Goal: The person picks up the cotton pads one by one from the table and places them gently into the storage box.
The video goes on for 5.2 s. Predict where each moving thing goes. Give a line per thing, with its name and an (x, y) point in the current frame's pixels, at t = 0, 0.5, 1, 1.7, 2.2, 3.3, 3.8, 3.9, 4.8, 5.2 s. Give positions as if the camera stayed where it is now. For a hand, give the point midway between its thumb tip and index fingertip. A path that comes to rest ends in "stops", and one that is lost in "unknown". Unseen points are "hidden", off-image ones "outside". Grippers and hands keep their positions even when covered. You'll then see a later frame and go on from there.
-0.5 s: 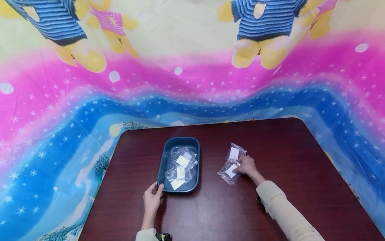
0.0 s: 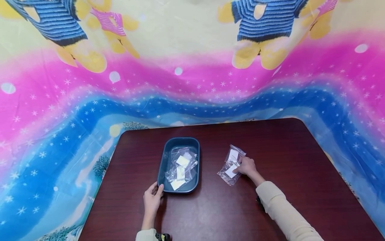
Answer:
cotton pad in larger clear plastic bag: (230, 172) (231, 173) (231, 168) (224, 158) (212, 154) (188, 154) (183, 157) (183, 158) stops
right hand: (239, 170) (241, 167) (243, 163) (236, 155) (224, 150) (198, 149) (192, 151) (192, 151) (200, 150) (204, 152)

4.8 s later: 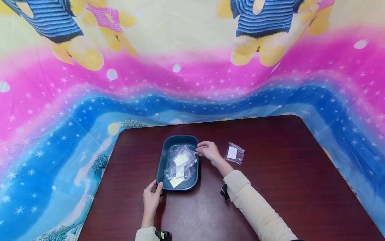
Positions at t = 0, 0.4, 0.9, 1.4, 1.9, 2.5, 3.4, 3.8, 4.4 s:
right hand: (199, 148) (203, 150) (211, 152) (221, 153) (231, 147) (236, 147) (237, 152) (239, 149) (241, 146)

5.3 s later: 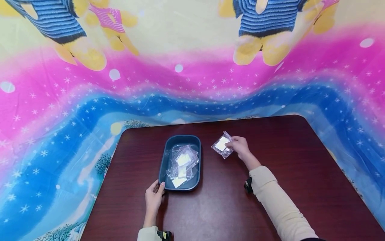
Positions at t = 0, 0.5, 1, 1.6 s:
cotton pad in small clear zip bag: (223, 145) (212, 143) (202, 144) (191, 147)
right hand: (229, 142) (217, 140) (206, 140) (196, 143)

